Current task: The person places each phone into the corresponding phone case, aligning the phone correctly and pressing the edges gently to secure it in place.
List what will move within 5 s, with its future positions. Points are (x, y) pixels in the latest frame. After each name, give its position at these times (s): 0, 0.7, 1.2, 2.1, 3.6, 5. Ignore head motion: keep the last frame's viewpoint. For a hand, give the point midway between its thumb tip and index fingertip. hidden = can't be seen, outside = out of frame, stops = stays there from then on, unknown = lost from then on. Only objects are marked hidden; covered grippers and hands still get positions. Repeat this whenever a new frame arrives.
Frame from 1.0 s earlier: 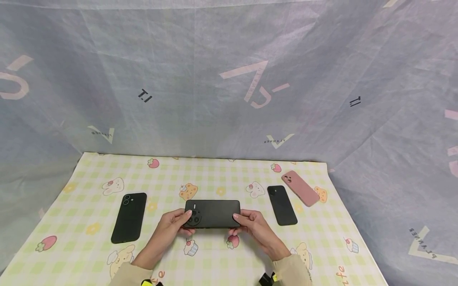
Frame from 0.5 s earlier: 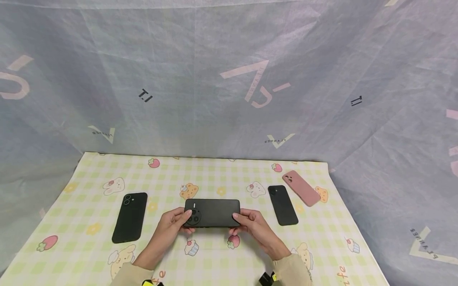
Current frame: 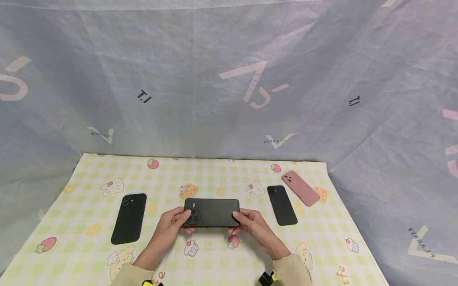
right hand: (230, 215) (232, 225) (232, 224) (232, 223) (234, 224) (236, 218)

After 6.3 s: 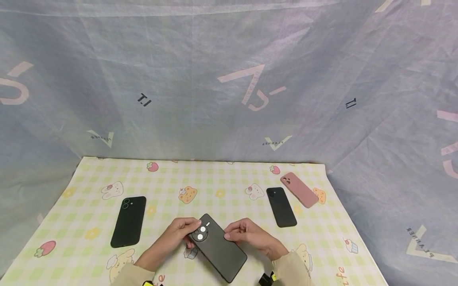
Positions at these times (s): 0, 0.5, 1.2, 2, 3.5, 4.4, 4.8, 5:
black phone with round camera module: (218, 246) (217, 234) (215, 231) (213, 223) (211, 216) stops
left hand: (204, 226) (204, 221) (207, 222) (204, 214) (204, 207) (204, 206) (206, 213) (204, 212)
right hand: (224, 238) (224, 230) (224, 228) (252, 210) (304, 184) (304, 188) stops

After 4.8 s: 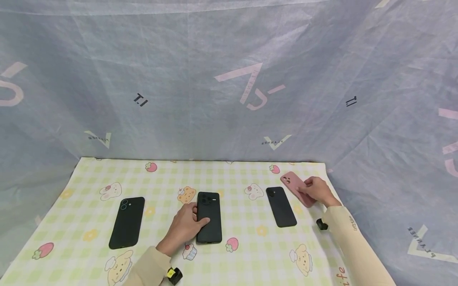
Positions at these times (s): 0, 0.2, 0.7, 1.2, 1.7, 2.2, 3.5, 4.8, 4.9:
pink phone case: (299, 189) (299, 189) (299, 189) (300, 189) (301, 190) (306, 196) (309, 209) stops
left hand: (204, 213) (203, 212) (202, 212) (203, 213) (203, 214) (203, 213) (270, 196) (277, 200) (276, 202)
right hand: (304, 188) (303, 188) (304, 187) (307, 184) (309, 186) (314, 192) (314, 208) stops

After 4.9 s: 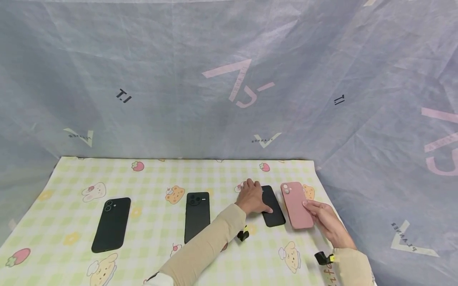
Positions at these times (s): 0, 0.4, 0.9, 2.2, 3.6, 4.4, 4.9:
pink phone case: (296, 205) (296, 205) (293, 204) (289, 208) (276, 214) (268, 216) (267, 216)
black phone with two lenses: (271, 206) (269, 208) (267, 211) (259, 223) (258, 217) (254, 219) (254, 219)
left hand: (265, 200) (264, 202) (264, 202) (254, 216) (252, 210) stops
right hand: (303, 203) (301, 202) (299, 202) (294, 205) (283, 209) (275, 212) (274, 213)

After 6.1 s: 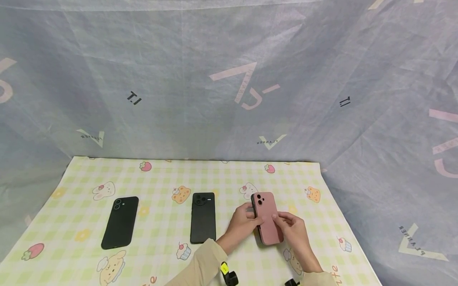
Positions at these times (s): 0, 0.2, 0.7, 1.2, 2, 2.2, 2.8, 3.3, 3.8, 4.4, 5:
pink phone case: (268, 218) (268, 218) (267, 218) (267, 215) (267, 216) (268, 217) (269, 226) (270, 235) (271, 235) (272, 234) (272, 227)
right hand: (274, 215) (274, 215) (273, 215) (271, 217) (271, 217) (273, 218) (274, 225) (274, 234) (275, 235) (276, 234) (283, 223)

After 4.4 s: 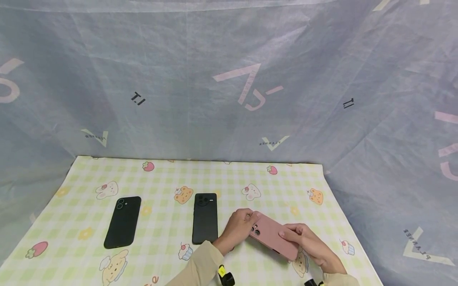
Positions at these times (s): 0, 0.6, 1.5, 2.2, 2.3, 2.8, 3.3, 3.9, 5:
pink phone case: (274, 236) (274, 228) (276, 228) (281, 225) (281, 224) (281, 224) (280, 223) (281, 220) (277, 215)
left hand: (261, 217) (259, 212) (260, 214) (266, 222) (267, 224) (267, 226) (266, 225) (266, 221) (261, 216)
right hand: (278, 235) (285, 225) (289, 222) (293, 216) (294, 215) (293, 215) (293, 215) (295, 215) (294, 222)

